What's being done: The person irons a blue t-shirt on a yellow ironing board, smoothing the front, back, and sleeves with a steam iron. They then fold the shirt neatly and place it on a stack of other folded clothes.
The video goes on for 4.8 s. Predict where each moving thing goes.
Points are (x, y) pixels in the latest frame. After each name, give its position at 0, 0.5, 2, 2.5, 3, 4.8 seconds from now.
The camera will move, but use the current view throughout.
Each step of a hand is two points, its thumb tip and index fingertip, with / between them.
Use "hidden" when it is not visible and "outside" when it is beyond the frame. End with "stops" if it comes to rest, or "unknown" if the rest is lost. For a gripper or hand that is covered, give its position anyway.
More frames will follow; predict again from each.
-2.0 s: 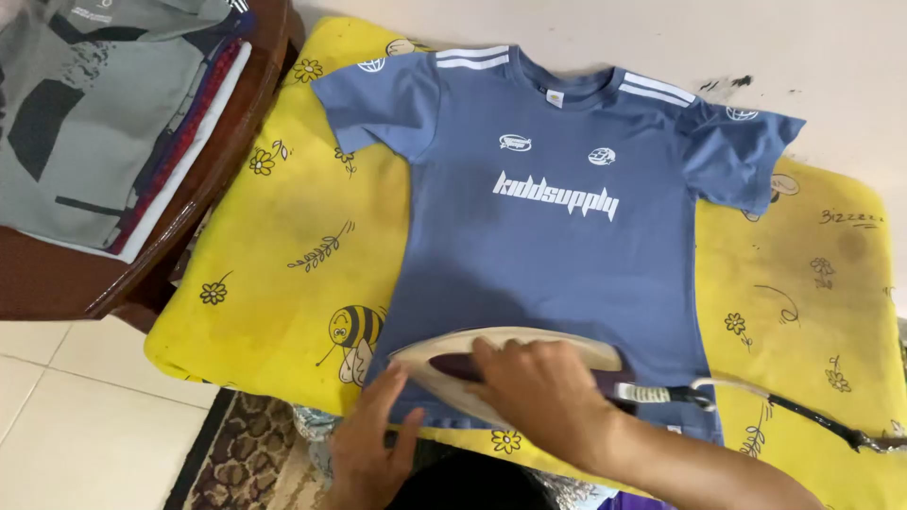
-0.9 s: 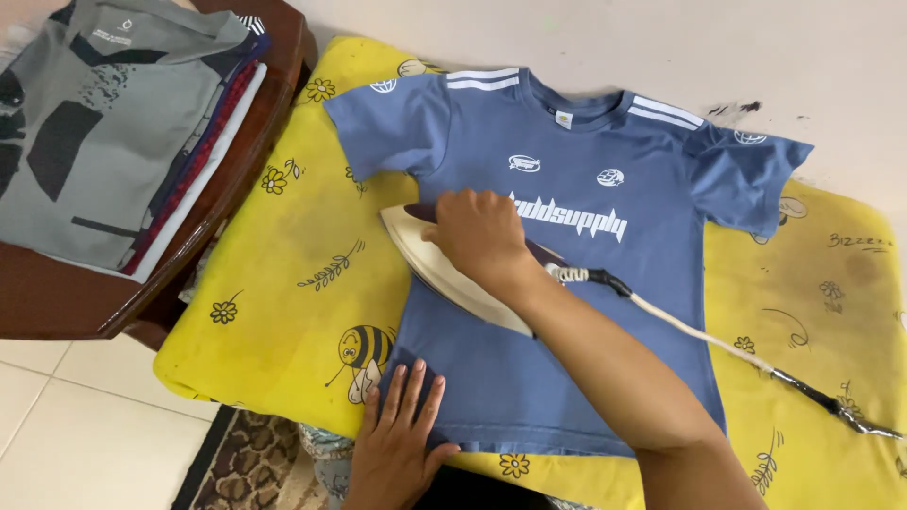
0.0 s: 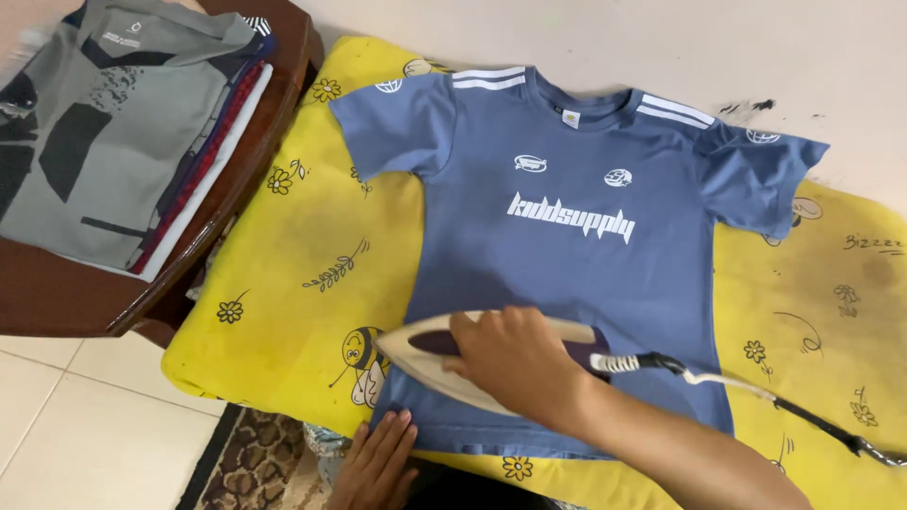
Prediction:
blue t-shirt: (567, 272) (567, 272) (567, 272) (567, 272) hidden (784, 33)
white and purple iron: (493, 360) (566, 209) (698, 302) (854, 434) outside outside
right hand: (444, 368)/(474, 336) (526, 189)/(564, 171) (668, 278)/(697, 264) (813, 393)/(865, 405) (747, 321)/(780, 325) outside

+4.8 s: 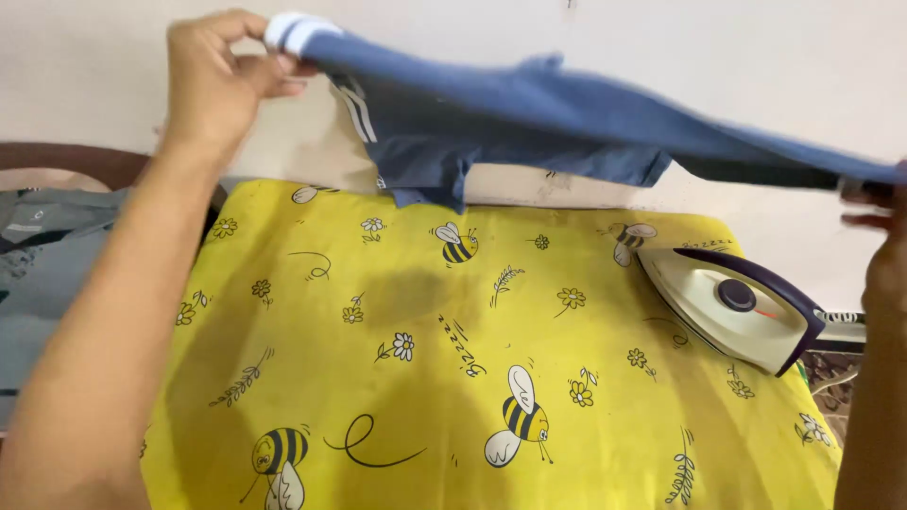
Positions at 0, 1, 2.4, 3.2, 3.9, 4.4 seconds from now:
blue t-shirt: (546, 120) (529, 351) (515, 376) (511, 372) (508, 365) (507, 374)
left hand: (297, 61)/(296, 41) (306, 431)/(317, 447) unknown
right hand: outside/(888, 158) (724, 453)/(722, 439) (666, 364)/(693, 345) (697, 365)/(707, 355) (625, 255)/(617, 248) (556, 276)/(556, 271)

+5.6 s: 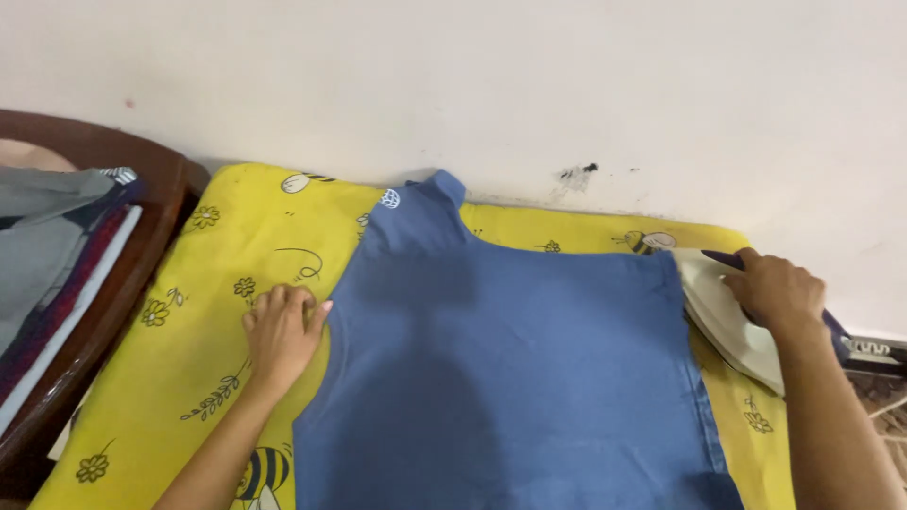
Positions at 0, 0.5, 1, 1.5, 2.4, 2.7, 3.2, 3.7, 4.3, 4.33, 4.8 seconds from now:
white and purple iron: (751, 315) (631, 325) (408, 270) (427, 288) (377, 305) (528, 372) (555, 269) (539, 264) (610, 427) stops
left hand: (330, 304)/(310, 308) (332, 303)/(319, 313) (325, 305)/(313, 319) (326, 303)/(316, 319) (285, 295)/(256, 264) (399, 271)/(392, 239) (454, 240)/(460, 219) (442, 223)/(449, 203) (559, 295)/(563, 261) (567, 295)/(571, 263) (579, 294)/(581, 260)
right hand: (719, 277)/(740, 254) (595, 298)/(638, 282) (367, 250)/(387, 225) (387, 266)/(407, 244) (329, 287)/(353, 263) (483, 383)/(498, 349) (511, 252)/(536, 232) (493, 252)/(524, 228) (681, 253)/(675, 244) (674, 251)/(667, 240) (645, 265)/(651, 249)

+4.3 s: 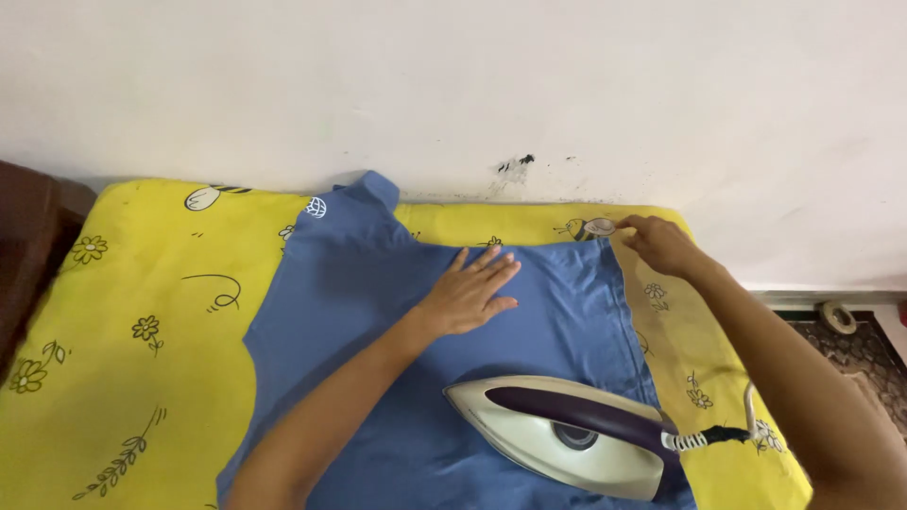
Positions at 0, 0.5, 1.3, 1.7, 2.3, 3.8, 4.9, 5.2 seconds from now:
white and purple iron: (567, 432) (567, 432) (577, 289) (575, 327) (632, 384) (612, 272) (626, 278) (626, 278)
left hand: (516, 300)/(518, 264) (529, 295)/(529, 258) (529, 287)/(521, 252) (529, 283)/(519, 240) (585, 300)/(578, 258) (557, 373)/(565, 312) (626, 499)/(637, 436) outside/(656, 483)
right hand: (619, 243)/(612, 231) (593, 258)/(598, 241) (583, 259)/(584, 228) (577, 292)/(574, 256) (640, 349)/(641, 309) (616, 259)/(623, 215) outside outside

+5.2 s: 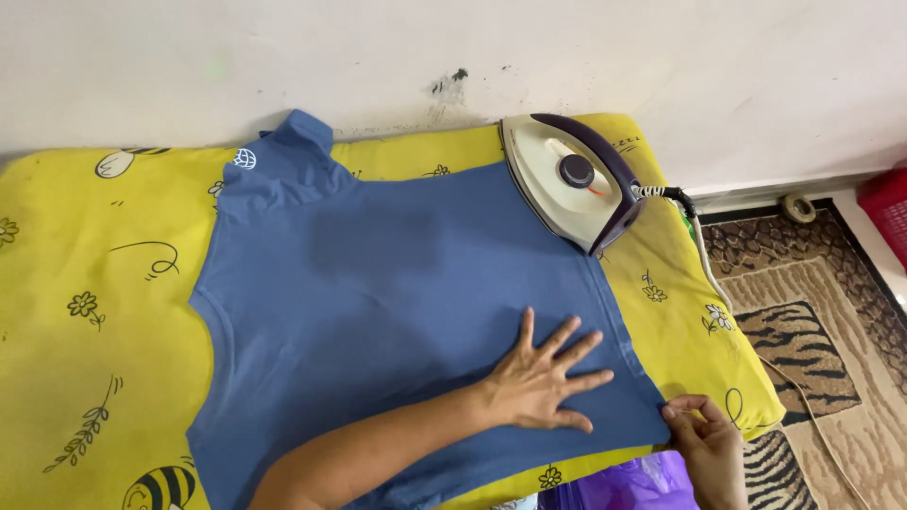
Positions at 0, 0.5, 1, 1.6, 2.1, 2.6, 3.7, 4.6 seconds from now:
white and purple iron: (570, 180) (570, 180) (558, 188) (345, 219) (297, 264) (492, 410) (285, 467) (336, 334)
left hand: (594, 431)/(614, 373) outside/(645, 456) (477, 477)/(481, 410) (302, 406)/(244, 372) (285, 413)/(218, 380) outside outside outside
right hand: (667, 409)/(668, 407) (579, 355)/(572, 314) (565, 163)/(572, 145) (300, 221)/(340, 184) (246, 270)/(287, 231) (465, 420)/(491, 374) outside/(266, 480) (276, 334)/(318, 298)

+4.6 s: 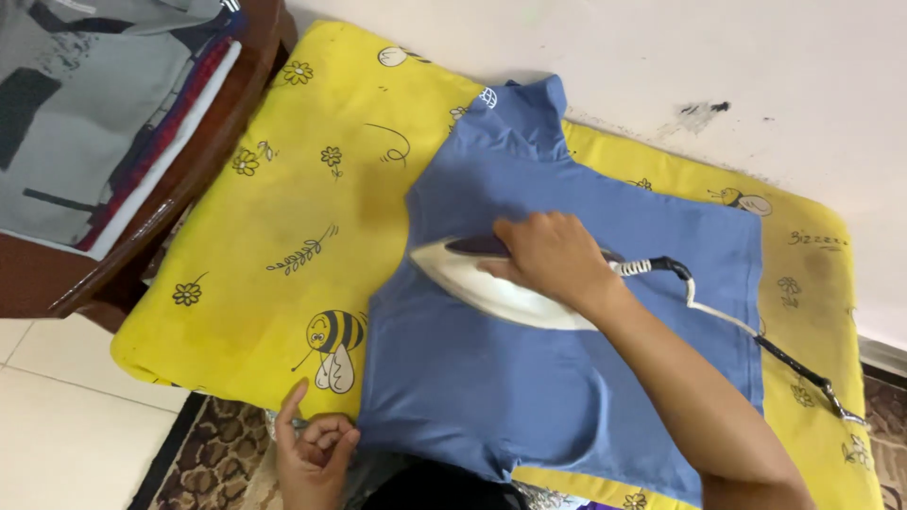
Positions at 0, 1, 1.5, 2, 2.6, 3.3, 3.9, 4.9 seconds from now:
white and purple iron: (517, 280) (588, 300) (640, 347) (657, 233) (647, 211) (734, 272) (747, 403) (513, 213)
left hand: (355, 432)/(300, 384) (491, 496)/(525, 439) (579, 243)/(580, 224) (561, 156)/(552, 156) (552, 150)/(543, 151) (552, 150)/(545, 149) (553, 149)/(550, 146) (408, 197)/(403, 163)
right hand: (476, 256)/(516, 243) (665, 351)/(687, 325) (608, 344)/(641, 321) (632, 211)/(665, 201) (620, 183)/(654, 178) (714, 243)/(755, 246) (714, 365)/(769, 378) (478, 192)/(515, 181)

